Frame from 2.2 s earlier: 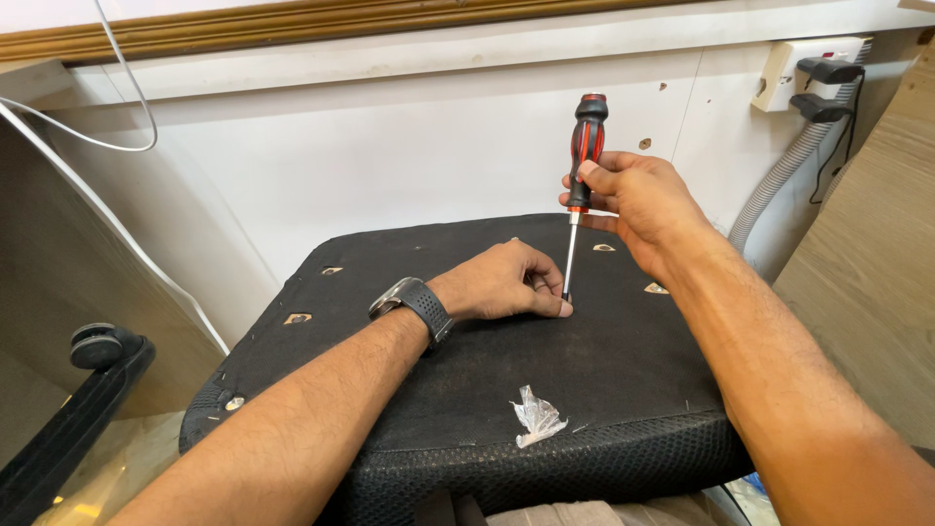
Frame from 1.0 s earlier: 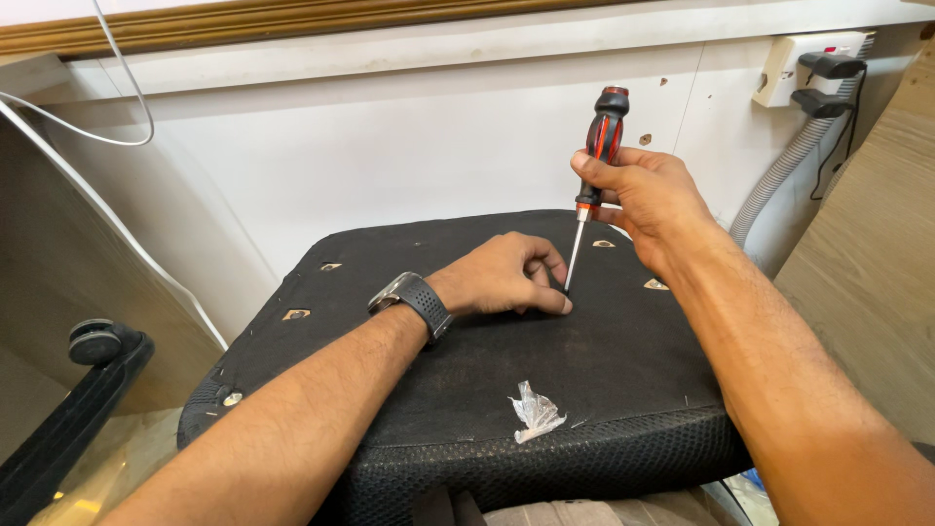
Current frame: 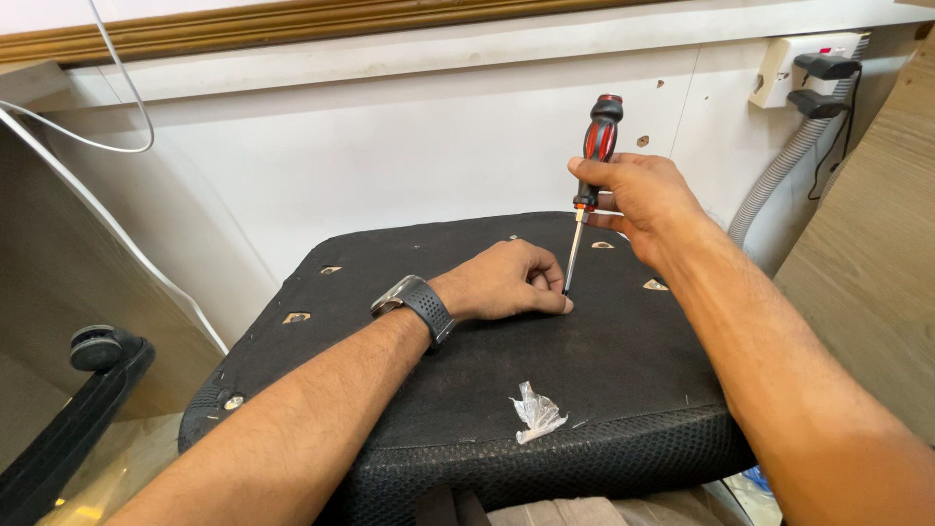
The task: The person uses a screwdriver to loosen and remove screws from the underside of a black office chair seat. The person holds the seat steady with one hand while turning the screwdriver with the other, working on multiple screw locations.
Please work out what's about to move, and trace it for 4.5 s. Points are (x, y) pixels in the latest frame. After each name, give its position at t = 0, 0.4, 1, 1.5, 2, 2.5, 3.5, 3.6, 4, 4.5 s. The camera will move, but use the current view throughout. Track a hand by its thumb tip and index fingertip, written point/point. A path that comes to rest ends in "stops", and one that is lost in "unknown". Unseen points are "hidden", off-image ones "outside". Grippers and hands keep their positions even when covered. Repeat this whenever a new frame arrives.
red and black screwdriver: (587, 190) (578, 190) (568, 189) (578, 190) (624, 193) (625, 190) (628, 198) (623, 193) stops
left hand: (568, 309)/(551, 304) (558, 301)/(538, 300) (551, 298)/(528, 297) (546, 303)/(533, 301) (590, 304)/(569, 298) (587, 295)/(569, 294) stops
right hand: (574, 164)/(579, 171) (574, 162)/(569, 165) (557, 163)/(564, 166) (567, 165)/(577, 170) (611, 164)/(624, 168) (616, 163)/(621, 171) (624, 163)/(627, 170) (620, 159)/(625, 169) (623, 161)/(622, 167) (626, 164)/(623, 166)

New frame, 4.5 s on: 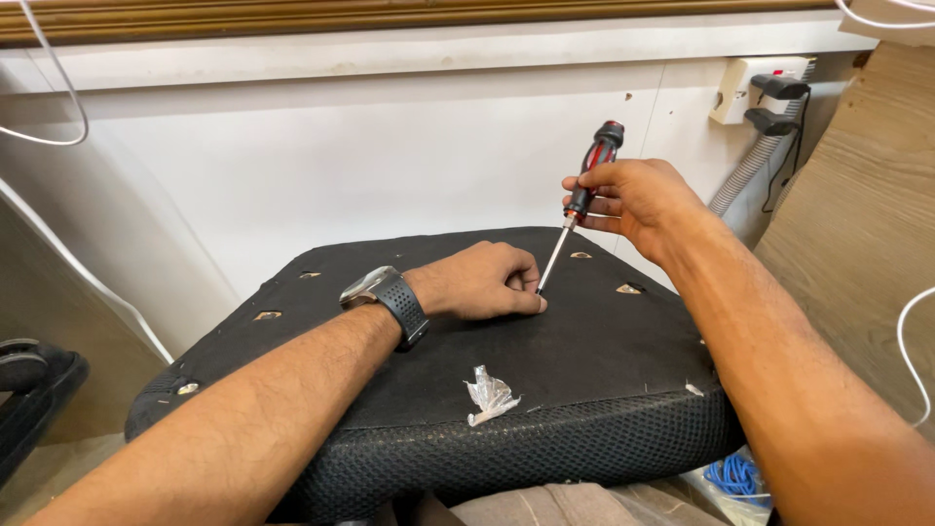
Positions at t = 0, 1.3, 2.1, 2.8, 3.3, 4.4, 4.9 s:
red and black screwdriver: (580, 202) (572, 191) (565, 192) (565, 191) (564, 190) (561, 187) (543, 181)
thin white cable: (900, 336) (900, 336) (900, 336) (910, 331) hidden (856, 389) (870, 336)
left hand: (542, 306)/(522, 303) (550, 298)/(532, 294) (546, 294)/(545, 282) (548, 292)/(547, 282) (547, 292)/(546, 281) (546, 296)/(546, 281) (544, 302)/(534, 281)
right hand: (585, 169)/(582, 172) (576, 163)/(572, 164) (828, 299)/(855, 291) (839, 344)/(844, 320) (853, 381)/(859, 389) (810, 335)/(851, 364) (526, 208)/(536, 203)

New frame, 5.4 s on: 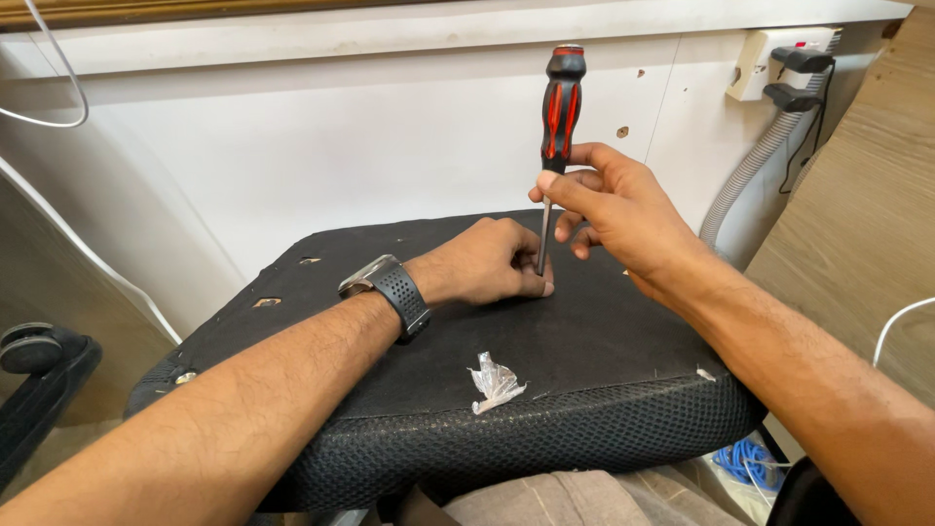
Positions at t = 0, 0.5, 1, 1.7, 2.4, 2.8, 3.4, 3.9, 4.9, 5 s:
red and black screwdriver: (554, 158) (564, 155) (578, 156) (579, 159) (563, 159) (562, 158) (565, 161) (566, 164) (575, 159) (573, 161)
right hand: (548, 179)/(547, 173) (558, 171)/(552, 164) (569, 164)/(558, 138) (564, 161)/(571, 146) (553, 150)/(548, 142) (548, 161)/(550, 146) (558, 161)/(555, 143) stops

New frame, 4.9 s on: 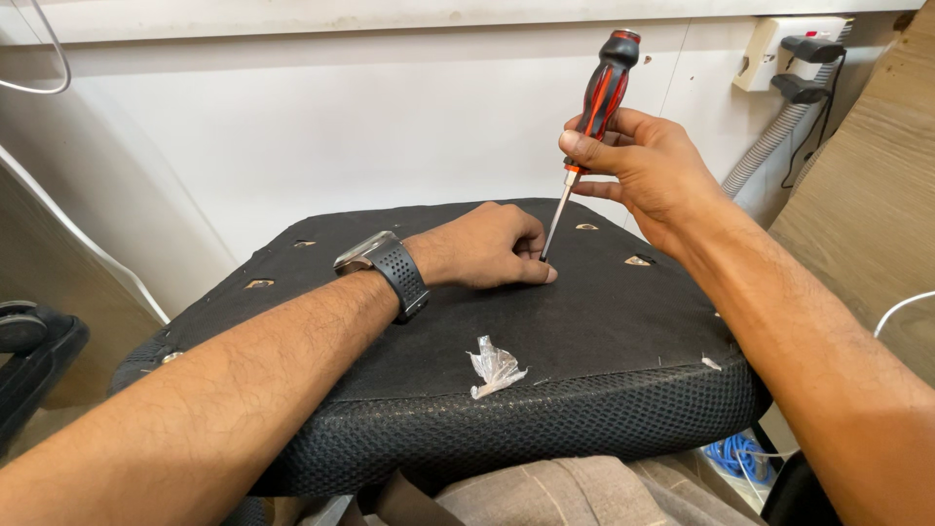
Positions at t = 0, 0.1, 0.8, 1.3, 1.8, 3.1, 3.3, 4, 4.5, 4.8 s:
red and black screwdriver: (584, 142) (582, 143) (578, 145) (582, 144) (596, 149) (601, 153) (590, 149) stops
right hand: (568, 139)/(568, 134) (571, 139)/(568, 130) (564, 145)/(565, 132) (571, 137)/(569, 135) (580, 144)/(580, 137) (587, 134)/(589, 126) (588, 131)/(586, 120) (588, 128)/(584, 129) (586, 138)/(584, 125) (576, 141)/(581, 129)

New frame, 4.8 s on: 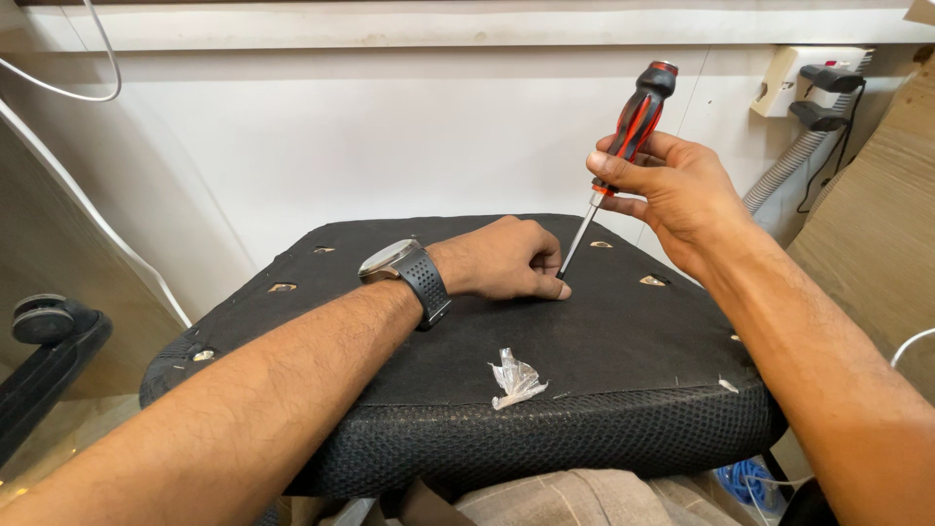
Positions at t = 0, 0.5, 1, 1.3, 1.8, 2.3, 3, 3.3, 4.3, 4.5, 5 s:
right hand: (598, 161)/(601, 149) (607, 153)/(603, 149) (610, 150)/(608, 144) (614, 149)/(611, 146) (613, 149)/(609, 146) (622, 151)/(615, 143) (618, 153)/(623, 140) (621, 149)/(616, 145) (616, 159)/(614, 146) (613, 159)/(615, 147) (611, 147)/(612, 141)

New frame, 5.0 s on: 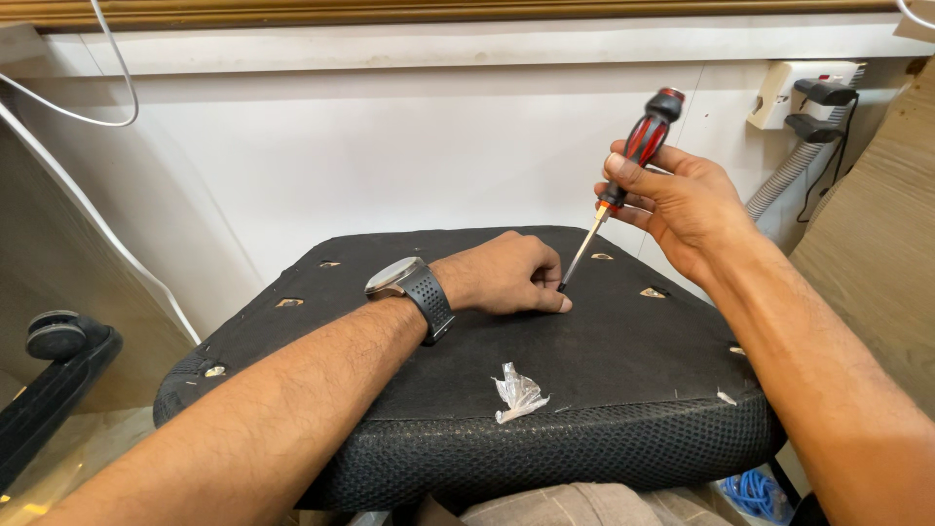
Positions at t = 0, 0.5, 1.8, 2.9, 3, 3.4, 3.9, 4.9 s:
red and black screwdriver: (617, 187) (595, 181) stops
right hand: (611, 160)/(613, 154) (592, 156)/(595, 154) (593, 146)/(595, 145) (593, 144)/(592, 142) (589, 146)/(596, 144) (595, 145)/(596, 145) stops

